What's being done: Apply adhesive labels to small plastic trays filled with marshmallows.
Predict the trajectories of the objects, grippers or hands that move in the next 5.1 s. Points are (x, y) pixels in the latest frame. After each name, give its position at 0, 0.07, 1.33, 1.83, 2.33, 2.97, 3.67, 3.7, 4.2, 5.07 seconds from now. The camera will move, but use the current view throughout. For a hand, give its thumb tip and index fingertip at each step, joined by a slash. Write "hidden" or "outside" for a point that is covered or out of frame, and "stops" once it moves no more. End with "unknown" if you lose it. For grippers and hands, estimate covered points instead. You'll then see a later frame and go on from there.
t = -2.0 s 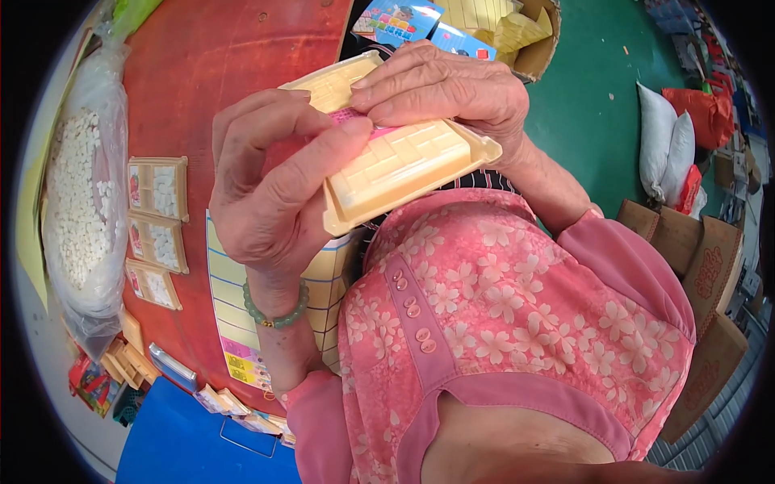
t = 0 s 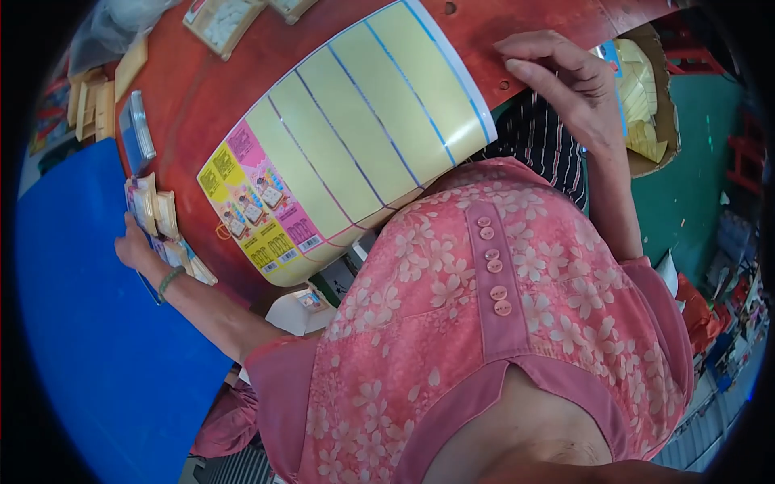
yellow label backing sheet: (345, 145) (345, 145) (443, 68) (448, 56) (444, 48) (455, 39) (454, 35) stops
pink adhesive label: (270, 189) (270, 189) (415, 61) (419, 49) (412, 52) (430, 42) stops
left hand: (128, 214)/(123, 230) (130, 209)/(122, 225) (400, 2)/outside (434, 124)/(415, 69) (445, 133)/(426, 75) (454, 121)/(436, 64) stops
right hand: (522, 68)/(506, 56) (509, 76)/(496, 59) (464, 116)/(442, 60) (469, 124)/(453, 69) (472, 118)/(454, 85) (472, 116)/(455, 88) (472, 117)/(458, 91) (472, 118)/(457, 93) (476, 118)/(454, 103) (465, 115)/(460, 96)

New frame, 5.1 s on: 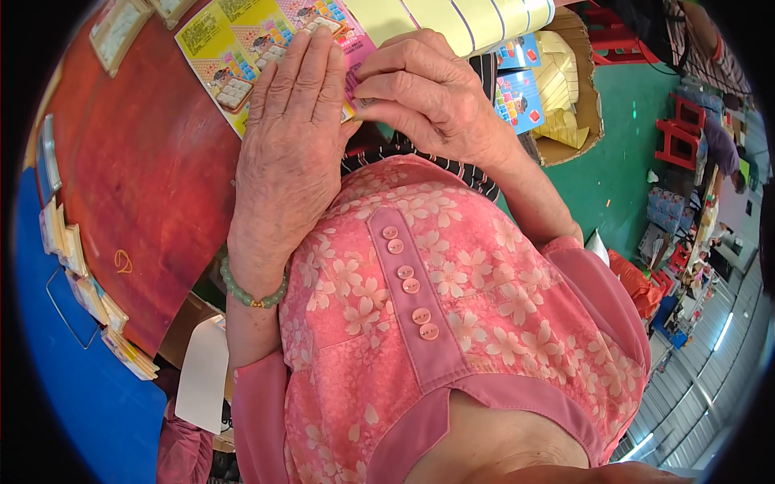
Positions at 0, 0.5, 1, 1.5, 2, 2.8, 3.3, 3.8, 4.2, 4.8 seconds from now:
yellow label backing sheet: (369, 18) (366, 19) (372, 20) (369, 22) (344, 37) (217, 153) (227, 175) stops
pink adhesive label: (325, 24) (322, 25) (324, 24) (335, 9) outside outside (245, 76) (208, 59) (205, 80) (212, 77)
left hand: (343, 116)/(340, 47) (346, 117)/(341, 49) (346, 117)/(342, 48) (351, 118)/(328, 33) (329, 153)/(296, 78) (91, 189)/(145, 132) (142, 57)/(182, 38) (74, 90)/(121, 21) (92, 128)/(132, 70) (139, 111)/(148, 85)
right hand: (369, 112)/(364, 91) (380, 99)/(368, 81) (370, 104)/(369, 89) (438, 3)/(424, 5) unknown

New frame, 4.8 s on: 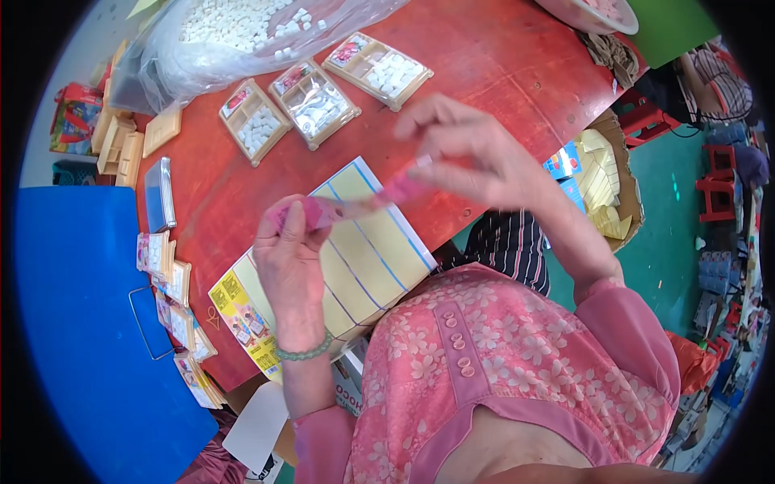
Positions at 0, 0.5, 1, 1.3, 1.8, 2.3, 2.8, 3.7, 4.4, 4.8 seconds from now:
pink adhesive label: (351, 208) (284, 96) (335, 96) (392, 92) (467, 99) (491, 102) (481, 105) (467, 103) stops
left hand: (291, 212)/(294, 195) (227, 131)/(238, 125) (279, 118)/(285, 115) (335, 108)/(341, 106) (404, 104)/(404, 103) (420, 107)/(419, 104) (430, 118)/(428, 118) (429, 119)/(424, 126) stops
right hand: (423, 174)/(426, 171) (320, 53)/(328, 52) (382, 58)/(388, 57) (448, 61)/(454, 70) (511, 70)/(519, 88) (553, 78)/(563, 97) (518, 82)/(524, 91) (490, 83)/(500, 91) stops

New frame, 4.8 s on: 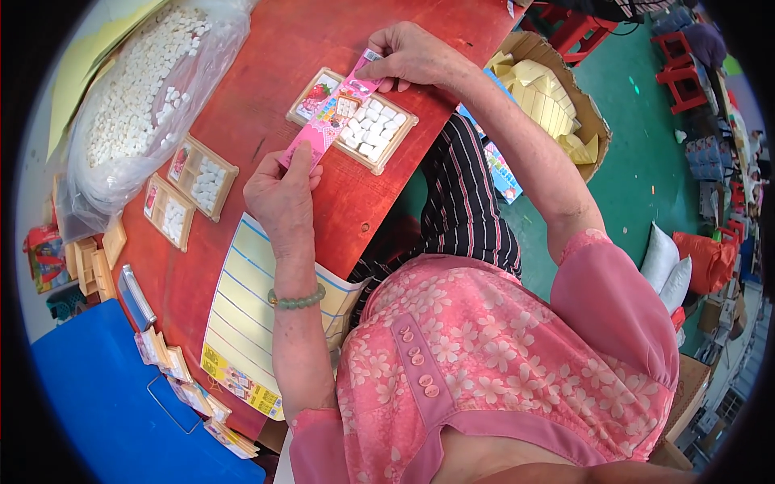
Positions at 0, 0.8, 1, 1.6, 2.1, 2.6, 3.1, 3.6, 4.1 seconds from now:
pink adhesive label: (338, 108) (339, 108) (338, 108) (372, 119) (411, 131) (407, 137) (410, 141) (415, 142) (419, 141)
beige plastic marshmallow tray: (352, 120) (352, 120) (353, 119) (385, 131) (417, 146) (415, 152) (416, 156) (421, 158) (423, 157)
left hand: (303, 140)/(306, 153) (321, 129)/(301, 157) (322, 132)/(300, 159) (346, 129)/(315, 148) (386, 118)/(352, 129) (382, 130)/(345, 129) (393, 132)/(350, 133) (396, 132)/(356, 129) (399, 134)/(357, 131)
right hand: (355, 74)/(377, 74) (357, 77)/(378, 74) (360, 78)/(368, 73) (406, 91)/(426, 93) (457, 134)/(455, 146) (454, 142)/(447, 152) (457, 153)/(445, 158) (471, 174)/(424, 162) (455, 146)/(428, 137)

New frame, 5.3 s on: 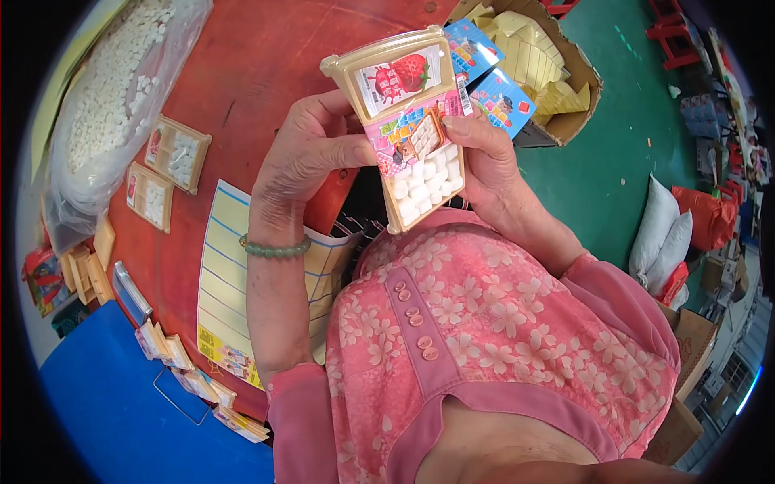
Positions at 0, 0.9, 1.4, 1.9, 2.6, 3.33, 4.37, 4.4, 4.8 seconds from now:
pink adhesive label: (414, 133) (428, 111) (406, 118) (414, 133) (410, 114) (377, 82) (347, 134) (358, 135) (374, 166)
beige plastic marshmallow tray: (406, 131) (425, 105) (406, 113) (392, 119) (390, 129) (352, 109) (326, 136) (340, 130) (369, 142)
left hand: (378, 153)/(391, 93) (392, 130)/(363, 130) (381, 128)/(379, 122) (383, 156)/(376, 122) (364, 160)/(355, 125) (356, 134)/(323, 81) (347, 162)/(340, 125) (361, 153)/(354, 128) (377, 164)/(354, 114)
right hand: (446, 119)/(414, 98) (467, 109)/(430, 67) (439, 109)/(418, 75) (431, 146)/(429, 113) (417, 134)/(418, 98) (368, 101)/(433, 18) (380, 162)/(375, 148) (393, 152)/(390, 140) (398, 170)/(388, 150)

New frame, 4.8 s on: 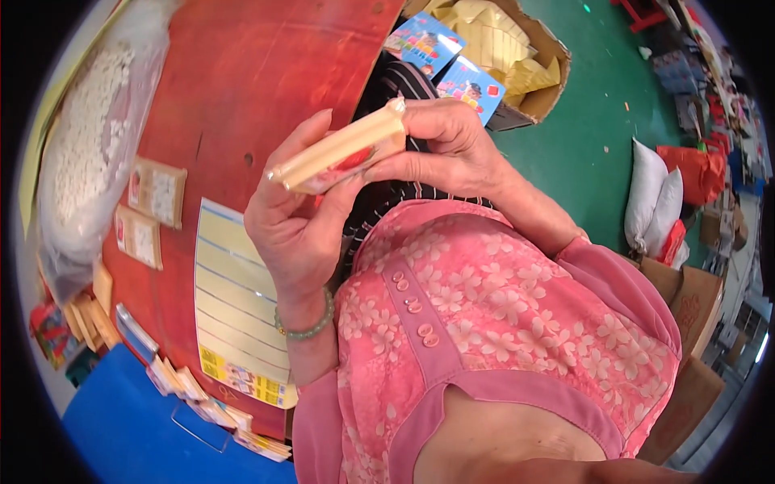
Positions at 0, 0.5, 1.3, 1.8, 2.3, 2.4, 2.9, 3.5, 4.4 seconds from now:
yellow label backing sheet: (252, 305) (252, 305) (252, 305) (264, 302) (270, 272) (274, 258) (323, 173) (317, 132) (318, 123)
pink adhesive label: (351, 175) (336, 167) (197, 374) (178, 411) (202, 412) stops
beige plastic marshmallow tray: (343, 151) (330, 165) (201, 383) (181, 412) (204, 411) stops
left hand: (354, 173)/(322, 124) (316, 177)/(286, 145) (195, 398)/(176, 395) (193, 408)/(188, 429) (258, 369)/(240, 375) (258, 358)/(238, 364) (267, 259)/(232, 258) (255, 216)/(222, 213) (339, 213)/(282, 204)
right hand: (378, 176)/(364, 156) (346, 167)/(330, 153) (334, 273)/(312, 258) (340, 272)/(273, 255) (352, 212)/(289, 191) (361, 196)/(302, 173) (396, 140)/(371, 97) (343, 198)/(283, 176) (349, 205)/(303, 184)

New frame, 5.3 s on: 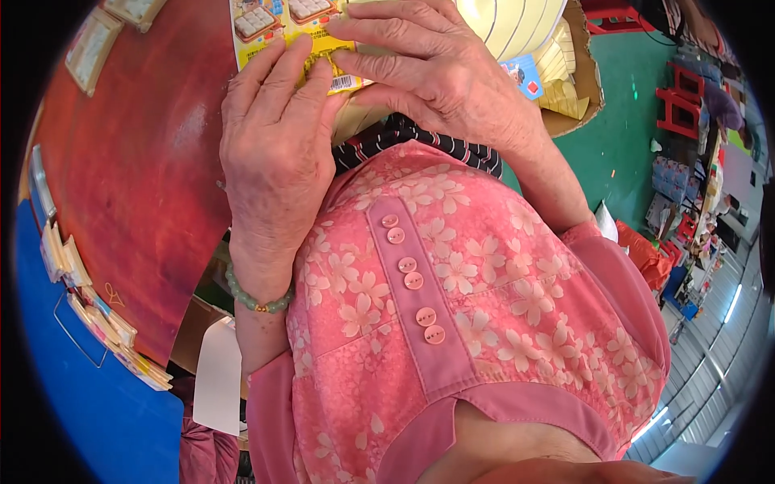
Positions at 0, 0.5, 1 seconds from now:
right hand: (389, 60)/(363, 35) (390, 63)/(363, 44) (390, 69)/(371, 60)

